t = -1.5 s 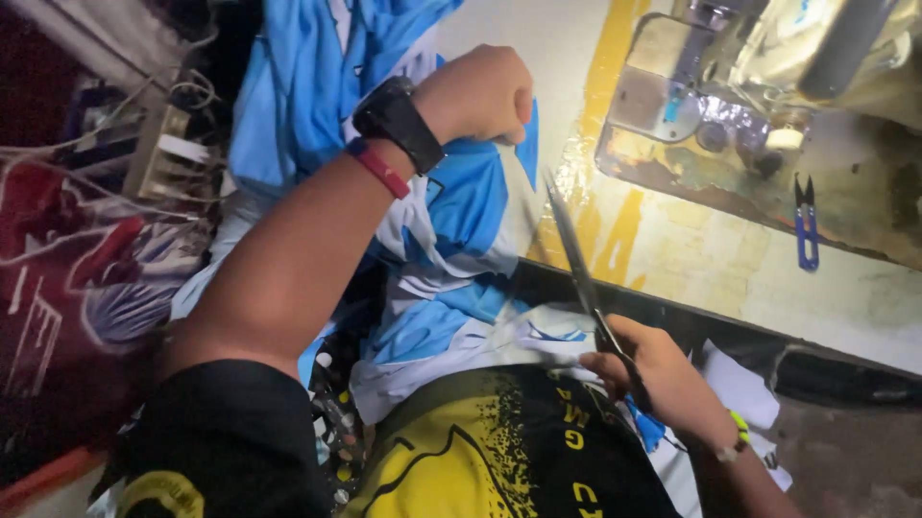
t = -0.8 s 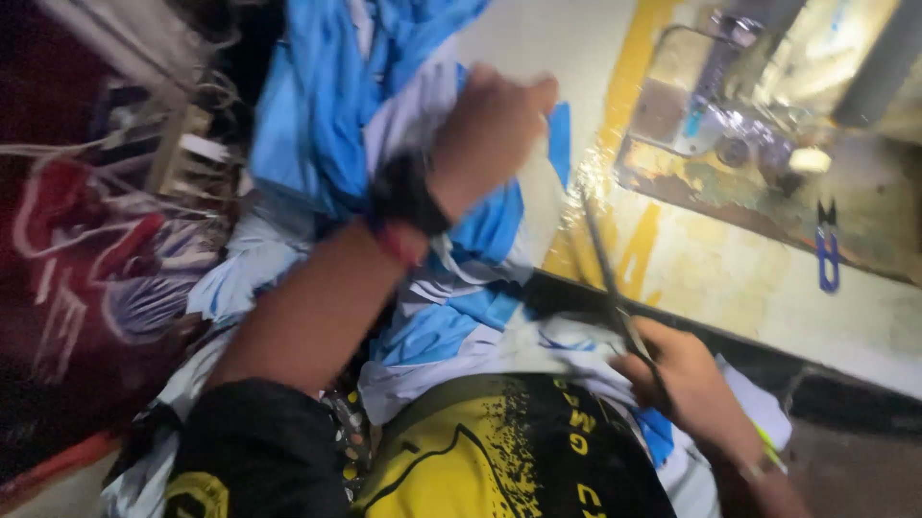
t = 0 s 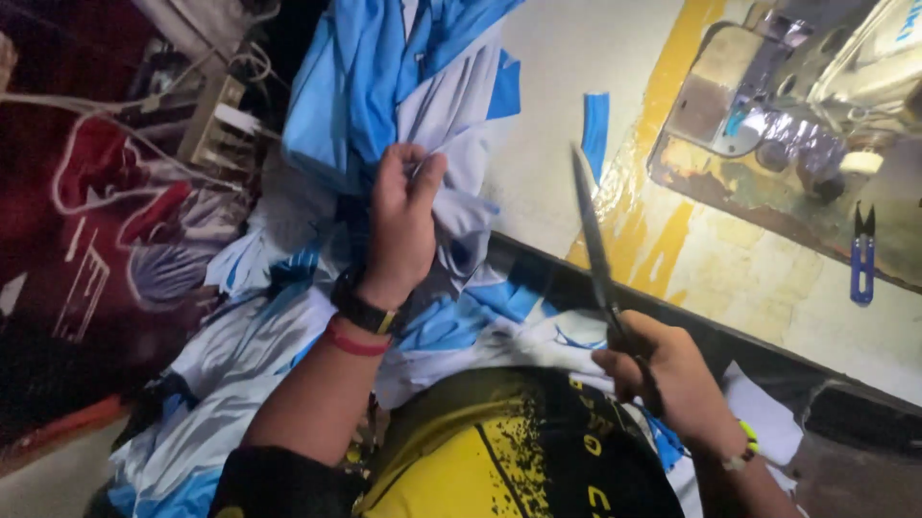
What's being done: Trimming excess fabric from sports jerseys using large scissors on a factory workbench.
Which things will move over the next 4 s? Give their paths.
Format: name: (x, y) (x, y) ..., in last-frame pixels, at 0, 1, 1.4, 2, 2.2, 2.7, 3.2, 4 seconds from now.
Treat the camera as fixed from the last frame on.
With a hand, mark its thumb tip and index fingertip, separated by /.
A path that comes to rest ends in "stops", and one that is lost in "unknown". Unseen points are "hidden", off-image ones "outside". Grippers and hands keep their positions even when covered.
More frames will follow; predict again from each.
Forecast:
large black-handled scissors: (606, 295) (551, 251) (548, 242) (551, 243) (551, 242) (550, 243) (536, 230) (633, 291)
blue and white jersey: (403, 101) (404, 87) (341, 82) (346, 83) (352, 83) (359, 88) (379, 89) (432, 90)
left hand: (437, 161)/(428, 160) (427, 163)/(412, 169) (421, 165)/(411, 168) (406, 160)/(401, 163) (406, 161)/(400, 162) (406, 159)/(398, 162) (404, 160)/(394, 166) (515, 222)/(501, 211)
right hand: (592, 355)/(621, 368) (550, 322)/(585, 318) (553, 311)/(580, 312) (557, 311)/(587, 316) (557, 312)/(587, 316) (555, 314)/(583, 314) (547, 310)/(570, 295) (624, 350)/(648, 358)

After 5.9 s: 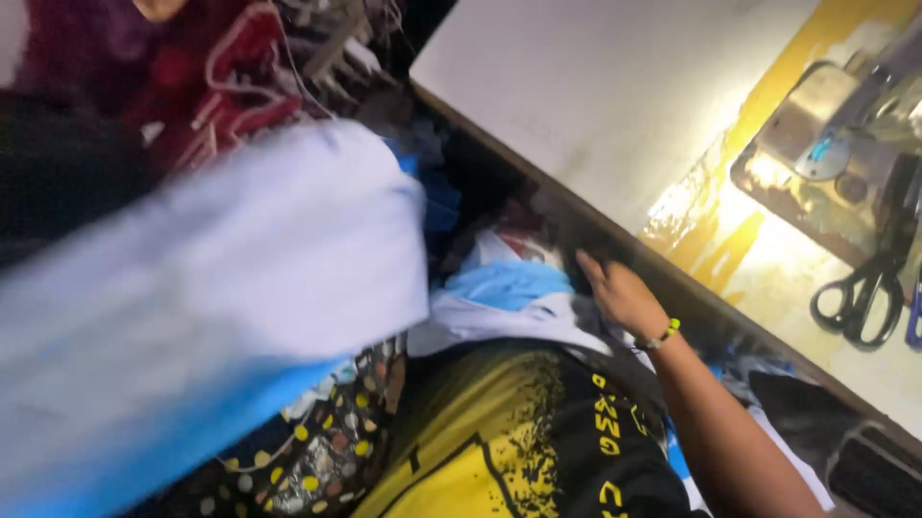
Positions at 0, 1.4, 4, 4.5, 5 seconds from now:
blue and white jersey: (230, 302) (308, 268) stops
blue SIBONGA 04 jersey panel: (504, 299) (557, 349) (684, 138) (582, 109) (560, 104)
left hand: outside/(164, 503) (502, 341)/(480, 329) unknown
right hand: (575, 260)/(581, 273) (618, 358)/(613, 365) (755, 387)/(733, 342) (837, 281)/(841, 266) (863, 261)/(861, 254)

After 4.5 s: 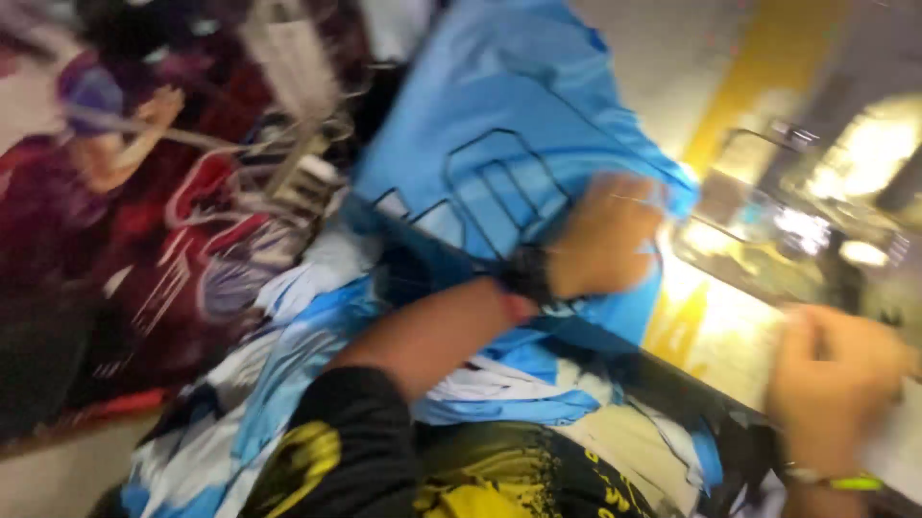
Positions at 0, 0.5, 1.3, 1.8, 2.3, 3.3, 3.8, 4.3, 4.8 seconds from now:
blue SIBONGA 04 jersey panel: (511, 187) (495, 180) (559, 159) (624, 157) (610, 148) (674, 116) stops
blue jersey panel with white reverse: (504, 388) (504, 388) (504, 388) (504, 388) (504, 388) (629, 330) (611, 476) (574, 194) (464, 134)
left hand: (656, 249)/(667, 232) (672, 159)/(681, 160) (710, 183)/(748, 140) unknown
right hand: (785, 321)/(785, 306) (804, 300)/(801, 292) (646, 351)/(656, 321) (666, 337)/(684, 292) (668, 349)/(681, 323) (880, 339)/(873, 362) unknown

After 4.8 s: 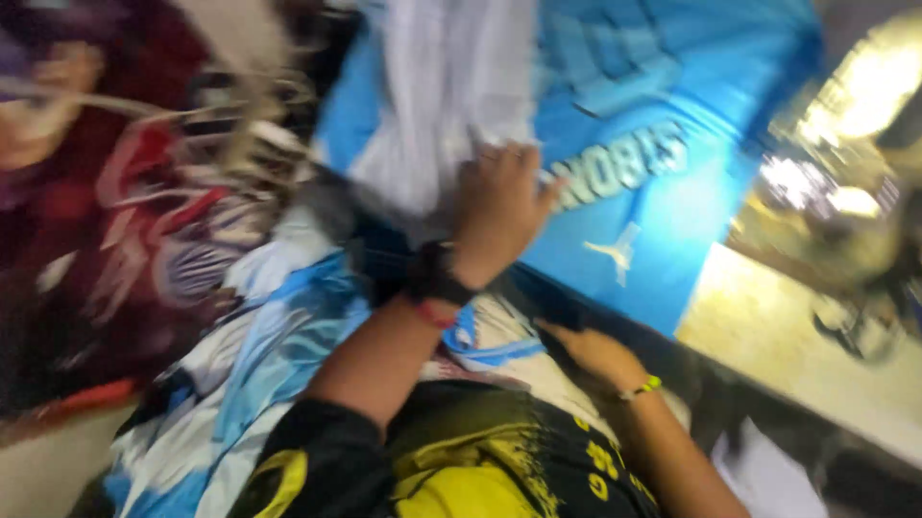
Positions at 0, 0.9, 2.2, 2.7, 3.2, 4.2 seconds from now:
blue jersey panel with white reverse: (439, 108) (485, 100) (484, 85) (467, 97) (485, 136) (524, 145)
left hand: (559, 182)/(536, 174) (725, 145)/(725, 128) (570, 191)/(577, 106) (691, 290)/(644, 267) (670, 254)/(674, 245) (686, 251)/(681, 251)
right hand: (547, 342)/(563, 351) (677, 353)/(678, 338) (639, 318)/(640, 305) (870, 377)/(895, 455) (878, 246)/(858, 263) (699, 284)/(706, 276)

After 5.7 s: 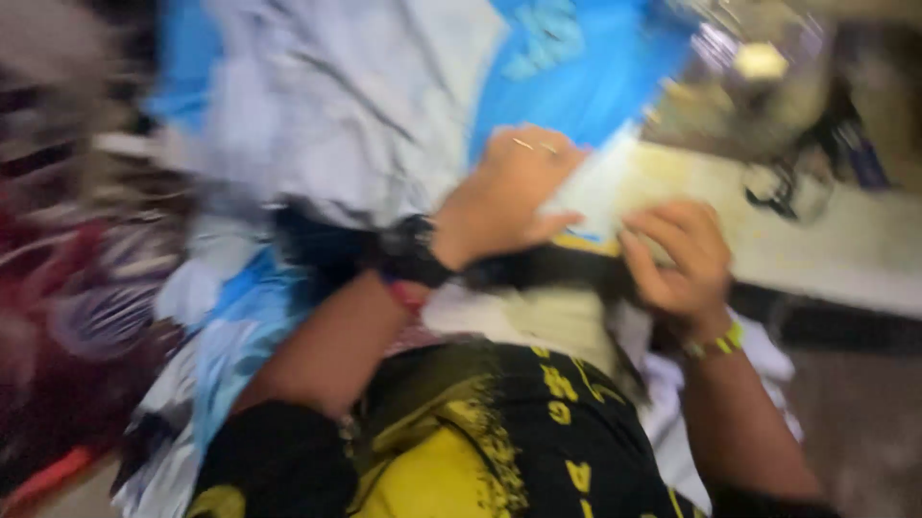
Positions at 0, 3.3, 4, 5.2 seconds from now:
blue jersey panel with white reverse: (353, 108) (318, 66) (377, 109) (384, 104)
right hand: (624, 236)/(625, 225) (607, 251)/(594, 244) (625, 245)/(614, 235) (637, 247)/(621, 240)

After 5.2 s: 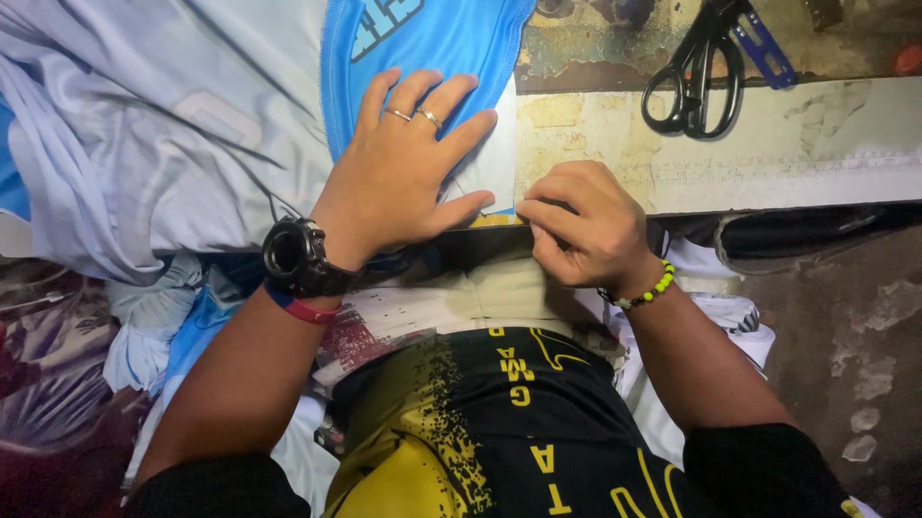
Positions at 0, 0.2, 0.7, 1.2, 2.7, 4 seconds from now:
blue jersey panel with white reverse: (194, 129) (192, 125) (202, 117) (198, 114) (122, 84) (171, 86)
left hand: (490, 196)/(484, 121) (493, 197)/(485, 122) (478, 109)/(473, 79) (488, 106)/(486, 70) (482, 115)/(481, 89) (502, 154)/(494, 77)
right hand: (538, 214)/(520, 209) (527, 218)/(506, 205) (522, 220)/(508, 208) (522, 219)/(507, 206) (516, 225)/(494, 211) outside

